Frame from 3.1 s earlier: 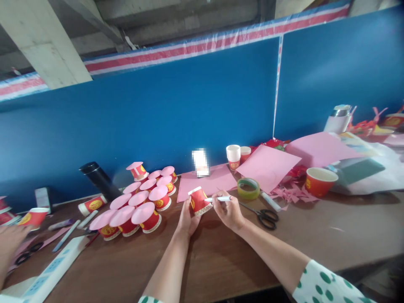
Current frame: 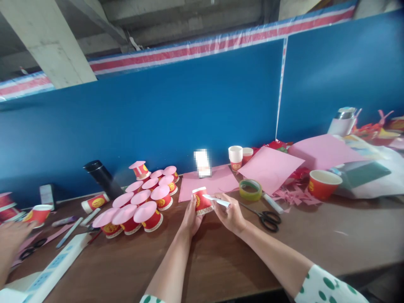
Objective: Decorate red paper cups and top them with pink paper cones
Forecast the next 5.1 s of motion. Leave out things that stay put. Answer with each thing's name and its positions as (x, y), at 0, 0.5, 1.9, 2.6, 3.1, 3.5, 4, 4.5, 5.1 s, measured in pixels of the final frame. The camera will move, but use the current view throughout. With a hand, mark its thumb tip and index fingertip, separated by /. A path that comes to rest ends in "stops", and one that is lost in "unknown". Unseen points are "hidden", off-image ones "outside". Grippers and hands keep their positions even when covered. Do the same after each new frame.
left hand: (196, 194)/(203, 193) (196, 194)/(203, 193) (196, 194)/(204, 194) (192, 194)/(200, 191) (188, 193)/(197, 191) (186, 194)/(197, 191) (190, 194)/(201, 191) (210, 208)/(204, 193) (202, 199)/(204, 191)

